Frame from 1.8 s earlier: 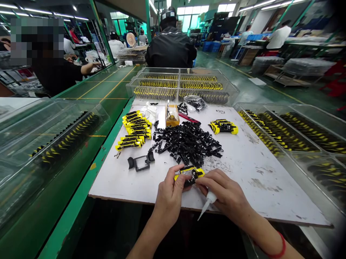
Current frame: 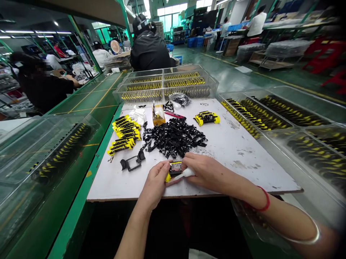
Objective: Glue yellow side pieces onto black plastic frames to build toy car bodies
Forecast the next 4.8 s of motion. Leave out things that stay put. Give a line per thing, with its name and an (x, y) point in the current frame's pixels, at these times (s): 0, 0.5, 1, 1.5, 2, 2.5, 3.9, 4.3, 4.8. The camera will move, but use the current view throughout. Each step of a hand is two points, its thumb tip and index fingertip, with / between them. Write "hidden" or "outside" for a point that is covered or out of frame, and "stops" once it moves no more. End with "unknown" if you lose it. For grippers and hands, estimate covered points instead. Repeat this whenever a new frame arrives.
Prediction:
white glue bottle: (187, 173) (186, 174) (185, 172) (185, 173) (199, 159) (195, 161) (195, 162) (195, 163) (189, 171)
left hand: (170, 162)/(176, 162) (170, 162)/(177, 162) (170, 162)/(177, 161) (171, 162)/(176, 161) (176, 168)/(175, 160) (174, 168)/(173, 158) (175, 170)/(175, 160) (175, 168)/(174, 159) (177, 171)/(177, 161)
right hand: (190, 174)/(186, 172) (188, 175)/(185, 173) (187, 174)/(184, 171) (187, 174)/(185, 172) (188, 164)/(187, 159) (182, 167)/(184, 164) (186, 172)/(186, 168) (188, 169)/(186, 162) (183, 172)/(181, 171)

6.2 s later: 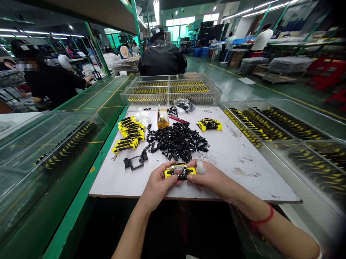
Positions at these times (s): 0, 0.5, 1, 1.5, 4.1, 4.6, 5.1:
white glue bottle: (200, 167) (199, 167) (200, 168) (199, 168) (194, 161) (188, 159) (181, 155)
right hand: (186, 176)/(187, 168) (186, 175)/(187, 171) (184, 175)/(187, 171) (186, 174)/(185, 173) (186, 166)/(189, 167) (185, 166)/(182, 165) (181, 159)/(180, 162)

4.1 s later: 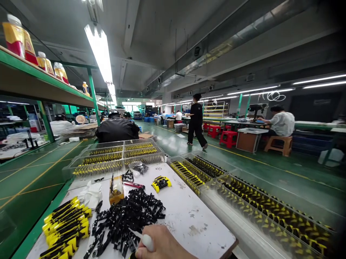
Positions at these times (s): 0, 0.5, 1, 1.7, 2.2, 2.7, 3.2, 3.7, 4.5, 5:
white glue bottle: (147, 242) (142, 241) (134, 238) (127, 217) (134, 234) (130, 237) (128, 238) (131, 235) stops
right hand: (140, 256)/(144, 255) (139, 255)/(137, 256) (136, 245)/(134, 250) (122, 221)/(121, 217) (131, 226)/(132, 224) (124, 233)/(127, 229) (123, 233)/(126, 230) (126, 230)/(128, 227) (127, 225)/(131, 222) (127, 226)/(130, 225)

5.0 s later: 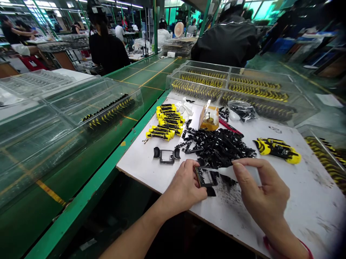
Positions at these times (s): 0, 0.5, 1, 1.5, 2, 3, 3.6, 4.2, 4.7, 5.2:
white glue bottle: (240, 174) (239, 177) (238, 179) (237, 180) (238, 180) hidden (259, 114) (277, 111) (251, 157) (249, 156)
thin metal pick tool: hidden hidden hidden hidden hidden hidden hidden (242, 110) (217, 160) (214, 158)

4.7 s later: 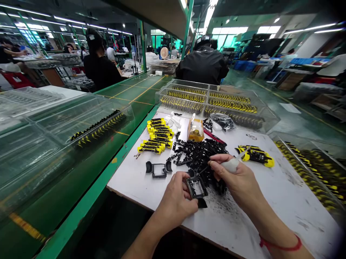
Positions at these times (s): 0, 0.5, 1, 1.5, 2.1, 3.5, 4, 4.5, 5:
white glue bottle: (231, 165) (230, 164) (234, 171) (232, 173) (246, 167) (214, 150) (247, 191) (271, 214) (265, 221)
yellow and black toy car body: (196, 187) (196, 187) (196, 187) (196, 186) (196, 186) (196, 190) (214, 195) (221, 195) (232, 202)
thin metal pick tool: (204, 170) (202, 169) (205, 181) (204, 183) (216, 175) hidden hidden hidden hidden
left hand: (197, 202)/(191, 179) (195, 203)/(191, 179) (197, 202)/(190, 178) (197, 202)/(190, 179) (195, 202)/(190, 178) (192, 203)/(193, 180) (192, 200)/(210, 183) (207, 204)/(198, 177) (221, 202)/(217, 189)
right hand: (210, 162)/(210, 159) (209, 162)/(210, 157) (212, 171)/(213, 165) (211, 174)/(211, 168) (223, 165)/(224, 159) (200, 151)/(197, 149) (228, 191)/(223, 188) (245, 204)/(241, 192) (247, 212)/(243, 197)

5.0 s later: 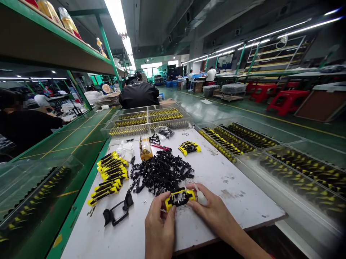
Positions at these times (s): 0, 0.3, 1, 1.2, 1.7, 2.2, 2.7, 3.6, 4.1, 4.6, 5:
white glue bottle: (201, 198) (200, 202) (199, 200) (199, 199) (201, 195) (210, 148) (207, 147) (205, 146) (207, 174) (195, 184) (185, 192)
yellow and black toy car body: (180, 199) (179, 201) (179, 202) (179, 202) (179, 200) (195, 152) (194, 150) (193, 149) (188, 151) stops
yellow and black toy car body: (118, 212) (118, 212) (118, 212) (118, 212) (118, 212) (118, 212) (118, 212) (118, 212) (118, 212) (119, 211) (109, 225)
left hand: (172, 206)/(169, 195) (171, 206)/(165, 196) (172, 209)/(165, 196) (173, 209)/(165, 197) (173, 208)/(163, 194) (169, 205)/(162, 194) (170, 206)/(164, 195) (170, 206)/(164, 195) (160, 211)/(161, 202) (116, 222)/(121, 209) (98, 226)/(104, 217)
right hand: (190, 200)/(186, 188) (190, 202)/(186, 193) (189, 202)/(186, 193) (189, 203)/(185, 192) (189, 201)/(186, 191) (202, 153)/(201, 147) (199, 151)/(199, 146) (198, 150)/(200, 145) (193, 176)/(193, 171) unknown

